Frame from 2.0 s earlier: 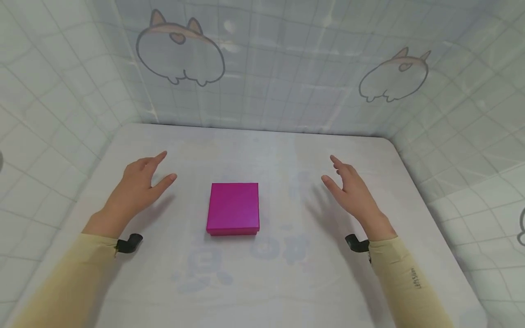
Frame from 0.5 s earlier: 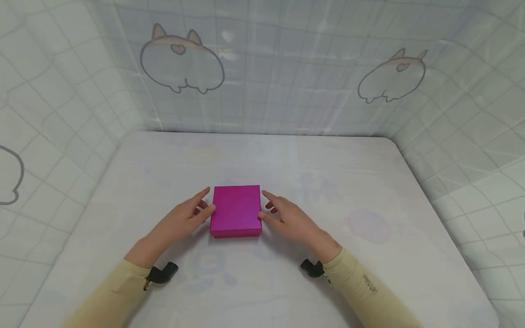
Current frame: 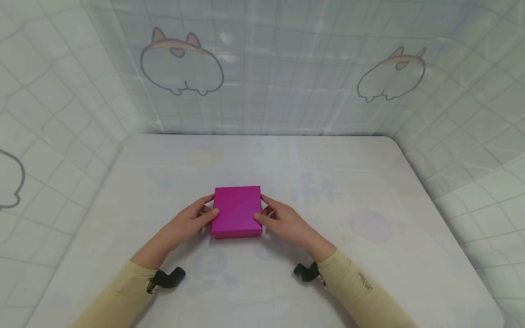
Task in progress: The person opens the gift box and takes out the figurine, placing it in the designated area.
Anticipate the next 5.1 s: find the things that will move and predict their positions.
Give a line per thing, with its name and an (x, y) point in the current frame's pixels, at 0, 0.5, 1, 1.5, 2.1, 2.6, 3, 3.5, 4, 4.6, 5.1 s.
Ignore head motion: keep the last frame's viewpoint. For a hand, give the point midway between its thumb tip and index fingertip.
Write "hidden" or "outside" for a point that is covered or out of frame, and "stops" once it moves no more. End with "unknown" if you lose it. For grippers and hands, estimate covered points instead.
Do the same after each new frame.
magenta gift box lid: (237, 210) (237, 207) (234, 199) (217, 180) (206, 182) (194, 194) (172, 206) (155, 217) (156, 224) stops
left hand: (209, 205) (209, 204) (201, 196) (188, 190) (174, 203) (159, 214) (133, 228) (115, 240) (114, 248) (115, 249) (116, 236)
right hand: (249, 206) (250, 205) (248, 196) (235, 190) (224, 195) (210, 212) (186, 226) (166, 239) (165, 249) (167, 250) (169, 247)

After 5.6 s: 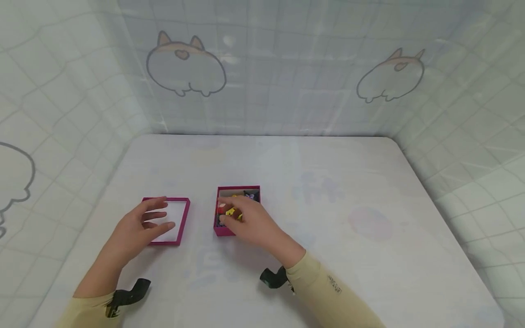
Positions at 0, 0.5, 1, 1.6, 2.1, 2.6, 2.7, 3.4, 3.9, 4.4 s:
small blue figurine: (223, 221) (223, 221) (223, 221) (223, 219) (223, 219) (223, 216) (223, 214) (228, 202) (231, 200) (235, 194)
left hand: (160, 212) (203, 209) (213, 211) stops
right hand: (210, 212) (224, 203) (217, 212) (213, 220) (213, 221) (213, 216) (213, 214) (220, 202) (220, 199) (224, 194)

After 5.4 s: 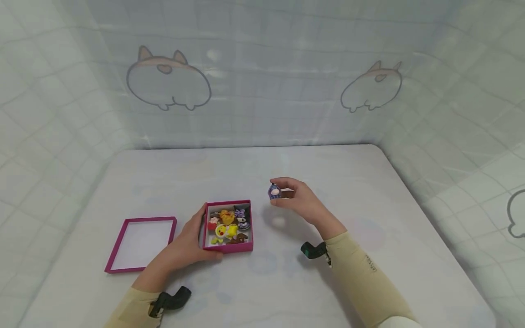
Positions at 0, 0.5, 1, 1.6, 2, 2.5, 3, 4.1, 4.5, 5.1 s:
small blue figurine: (274, 191) (294, 188) (316, 186) (337, 181) (344, 180) (356, 180) (367, 178) (362, 183) stops
right hand: (264, 192) (283, 189) (305, 186) (328, 182) (336, 181) (350, 180) (361, 179) (356, 184) stops

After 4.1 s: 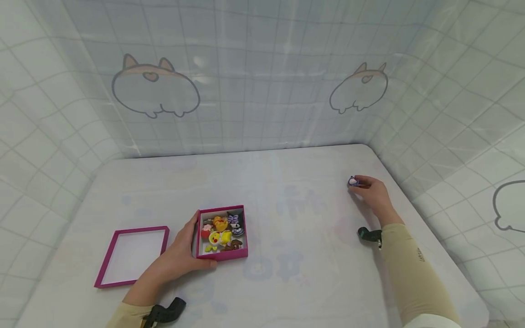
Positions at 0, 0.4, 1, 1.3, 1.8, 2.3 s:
right hand: (348, 183) (347, 184) (348, 181) (343, 176) (324, 174) (296, 178)

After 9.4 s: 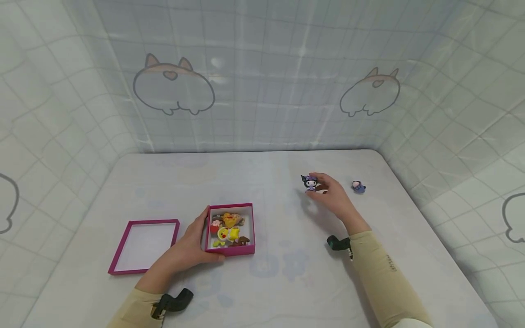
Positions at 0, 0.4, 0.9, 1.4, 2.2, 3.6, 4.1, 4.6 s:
black and purple Kuromi figurine: (311, 183) (320, 183) (328, 184) (334, 187) (336, 188) (334, 188) (334, 188) hidden
right hand: (302, 184) (311, 184) (321, 185) (327, 187) (329, 189) (330, 179) (316, 177) (301, 181)

